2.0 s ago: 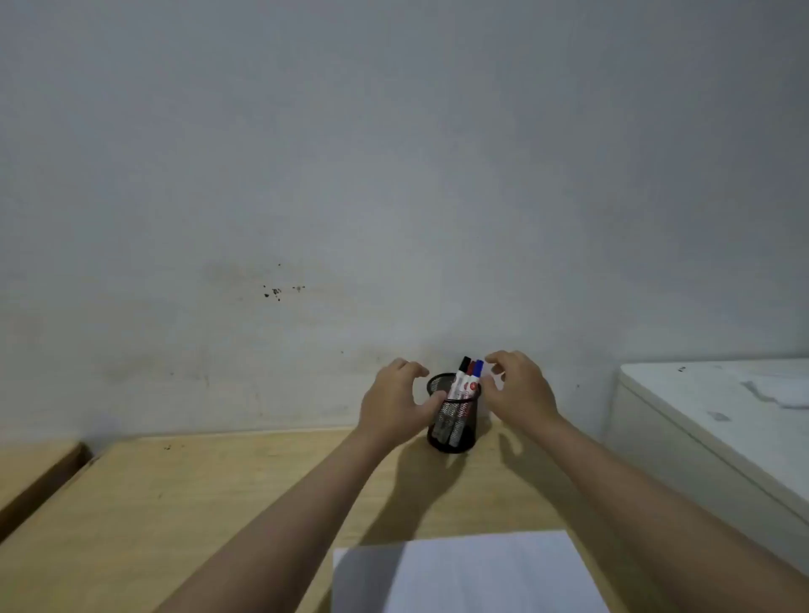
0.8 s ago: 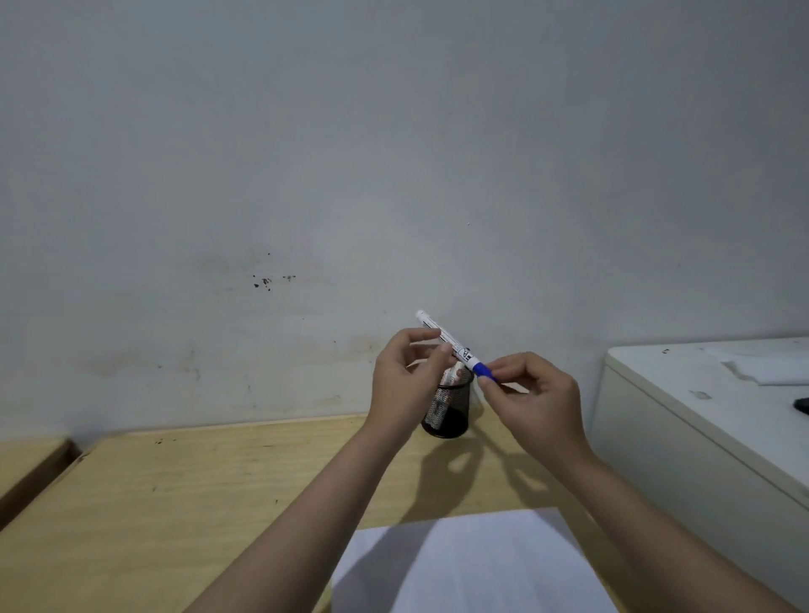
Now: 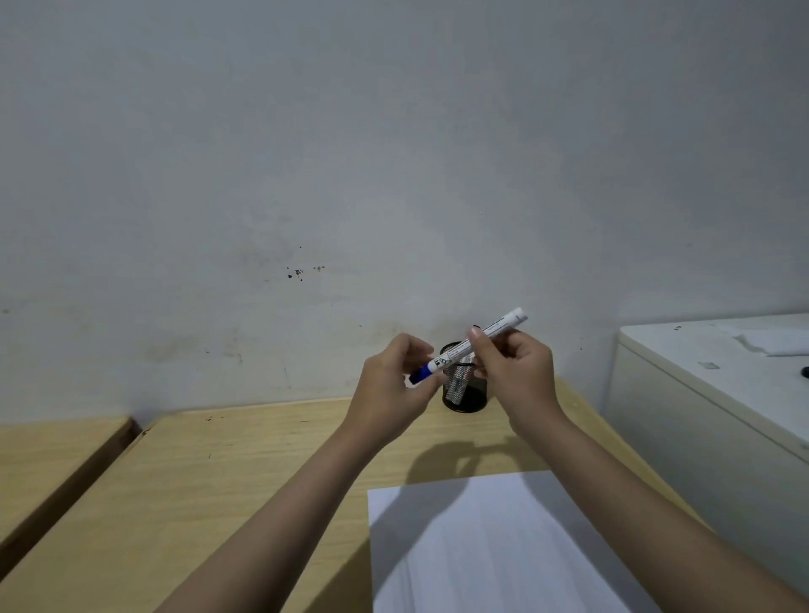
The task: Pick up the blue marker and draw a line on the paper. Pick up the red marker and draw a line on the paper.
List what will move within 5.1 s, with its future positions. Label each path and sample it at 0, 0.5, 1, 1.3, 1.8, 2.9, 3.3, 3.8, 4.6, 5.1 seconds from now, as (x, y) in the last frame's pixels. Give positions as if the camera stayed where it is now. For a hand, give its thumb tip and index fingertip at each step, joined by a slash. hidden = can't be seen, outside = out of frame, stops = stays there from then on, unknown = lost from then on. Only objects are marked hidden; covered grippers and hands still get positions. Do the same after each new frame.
blue marker: (470, 345) (480, 343) (488, 371) (474, 387) (419, 449) (406, 467) (439, 456) (459, 433) (469, 410) (449, 382)
blue marker cap: (420, 375) (428, 375) (386, 449) (385, 459) hidden (383, 460) (383, 460) (390, 448) (417, 409) (423, 366)
left hand: (442, 375)/(434, 360) (424, 378)/(430, 385) (387, 463)/(389, 451) (386, 475)/(391, 455) (389, 526)/(372, 491) (386, 530)/(365, 498) (390, 522)/(366, 499) (387, 451)/(391, 444) (413, 412)/(416, 404) (428, 364)/(430, 358)
right hand: (472, 328)/(470, 345) (451, 342)/(446, 360) (456, 373)/(456, 389) (442, 392)/(443, 404) (380, 454)/(395, 456) (375, 478)/(395, 479) (409, 436)/(420, 454) (437, 409)/(445, 428) (439, 380)/(446, 408) (439, 389)/(445, 366)

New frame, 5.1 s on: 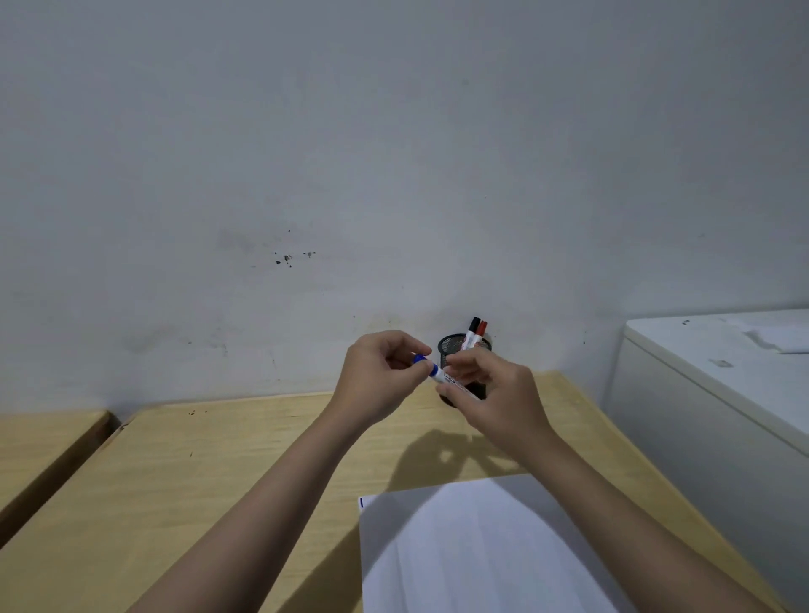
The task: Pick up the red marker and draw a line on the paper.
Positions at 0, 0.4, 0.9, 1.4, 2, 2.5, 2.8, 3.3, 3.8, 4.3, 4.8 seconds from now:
blue marker: (453, 383) (497, 305) (477, 358) (475, 357) stops
red marker: (477, 343) (477, 343) (477, 343) (463, 341) (434, 329) (483, 358) (492, 364) (491, 366) (491, 377) (468, 418) (415, 470)
blue marker cap: (422, 363) (521, 273) (490, 328) (486, 327) stops
red marker cap: (482, 327) (482, 327) (482, 327) (469, 315) (457, 380) (423, 396) (430, 391) (410, 391) (354, 438) (362, 451) (362, 451)
left hand: (428, 361)/(430, 354) (451, 335)/(435, 326) (466, 349)/(446, 345) (464, 343)/(445, 337) (449, 357)/(439, 343) (447, 411)/(437, 386) (444, 400)/(441, 375) (403, 390)/(416, 390) (358, 445)/(361, 440) (359, 461)/(352, 441) (375, 524)/(360, 493)
right hand: (440, 388)/(446, 364) (506, 287)/(525, 265) (479, 327)/(491, 314) (464, 320)/(469, 316) (468, 385)/(472, 378) (484, 339)/(476, 363) (459, 352)/(454, 378) (459, 354)/(452, 374) (457, 374)/(457, 391) (423, 410)/(432, 416) (374, 468)/(395, 477)

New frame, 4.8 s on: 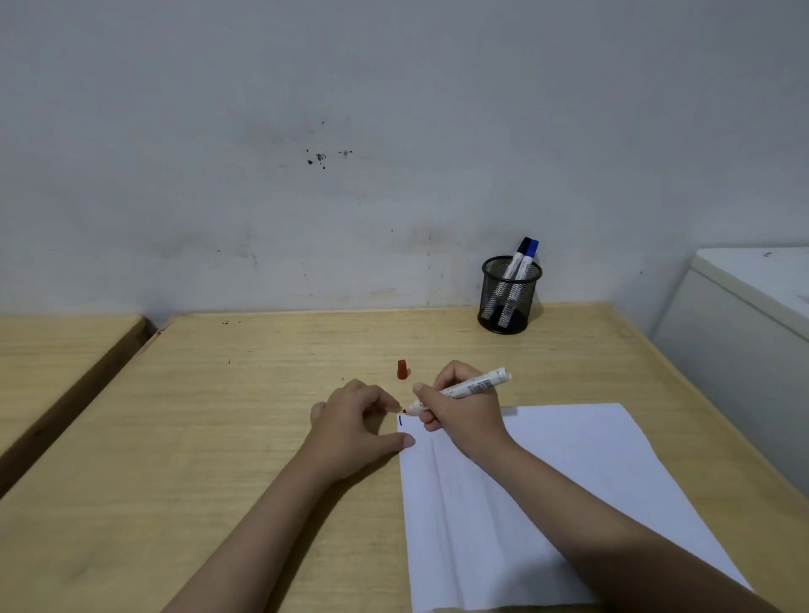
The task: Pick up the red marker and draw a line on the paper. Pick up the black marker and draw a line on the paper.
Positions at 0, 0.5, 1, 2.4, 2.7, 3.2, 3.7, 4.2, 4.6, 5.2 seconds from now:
red marker: (458, 391) (456, 393) (457, 393) (541, 348) (539, 341) (525, 320) (581, 205) (528, 272) stops
black marker: (506, 278) (506, 278) (506, 278) (506, 278) (506, 278) (506, 278) (506, 278) (506, 278) (513, 264) (490, 232)
red marker cap: (402, 369) (402, 369) (402, 369) (458, 349) (452, 337) (472, 306) (601, 167) (539, 251) stops
black marker cap: (523, 245) (523, 245) (523, 245) (523, 245) (523, 245) (523, 245) (523, 245) (523, 245) (524, 242) (525, 277)
left hand: (417, 438)/(401, 409) (418, 439)/(400, 413) (418, 438)/(398, 414) (452, 355)/(457, 343) (447, 343)/(452, 331) (473, 302)/(469, 293) (506, 255)/(490, 247) (514, 268)/(492, 269) (514, 268)/(492, 270) (495, 259)/(491, 247)
right hand: (416, 386)/(438, 396) (412, 390)/(437, 400) (421, 391)/(442, 399) (488, 332)/(505, 347) (478, 320)/(495, 335) (479, 324)/(490, 304) (590, 187)/(601, 154) (532, 256)/(542, 237) (518, 240)/(528, 241) (526, 287)/(536, 289)

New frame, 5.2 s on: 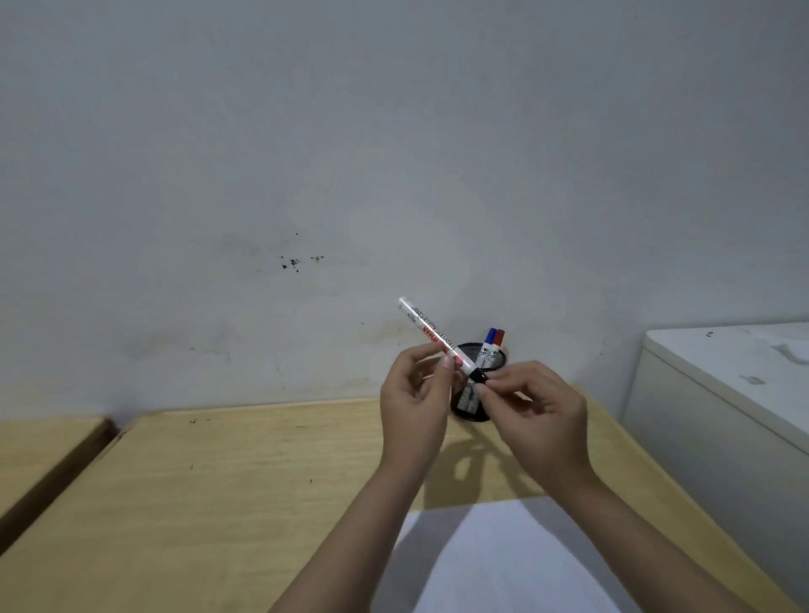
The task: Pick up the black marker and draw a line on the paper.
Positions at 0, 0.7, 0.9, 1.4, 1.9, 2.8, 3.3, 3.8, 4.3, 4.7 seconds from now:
black marker: (440, 340) (452, 382) (462, 381) (496, 395) (526, 400) (432, 492) (430, 495) (426, 493) (449, 484) (452, 481)
black marker cap: (479, 377) (390, 439) (391, 427) (425, 434) (354, 458) (359, 492) (359, 492) (359, 492) (359, 492) (354, 481)
left hand: (450, 360)/(447, 348) (424, 419)/(427, 403) (416, 429)/(413, 409) (422, 436)/(427, 436) (356, 466)/(363, 446) (388, 547)/(373, 526) (385, 551)/(368, 521) (385, 549)/(370, 523) (384, 551)/(364, 516) (364, 489)/(372, 484)
right hand: (481, 386)/(490, 388) (449, 366)/(447, 386) (454, 370)/(449, 384) (455, 407)/(444, 419) (487, 404)/(479, 418) (378, 490)/(406, 500) (386, 493)/(411, 504) (385, 497)/(409, 503) (404, 465)/(426, 487) (416, 455)/(430, 477)

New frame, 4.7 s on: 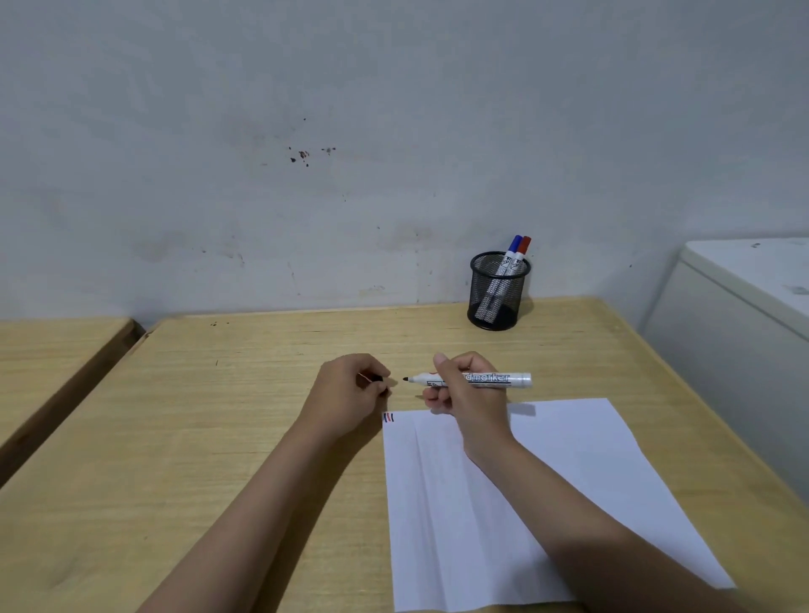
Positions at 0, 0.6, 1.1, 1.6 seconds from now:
black marker: (469, 379) (488, 348) (491, 320) (477, 333)
black marker cap: (373, 377) (415, 352) (421, 343) (439, 321)
left hand: (382, 384)/(390, 380) (409, 352)/(413, 345) (416, 344)/(419, 338) (435, 316)/(428, 306)
right hand: (435, 353)/(448, 373) (442, 324)/(464, 346) (447, 302)/(454, 332) (452, 324)/(454, 305)

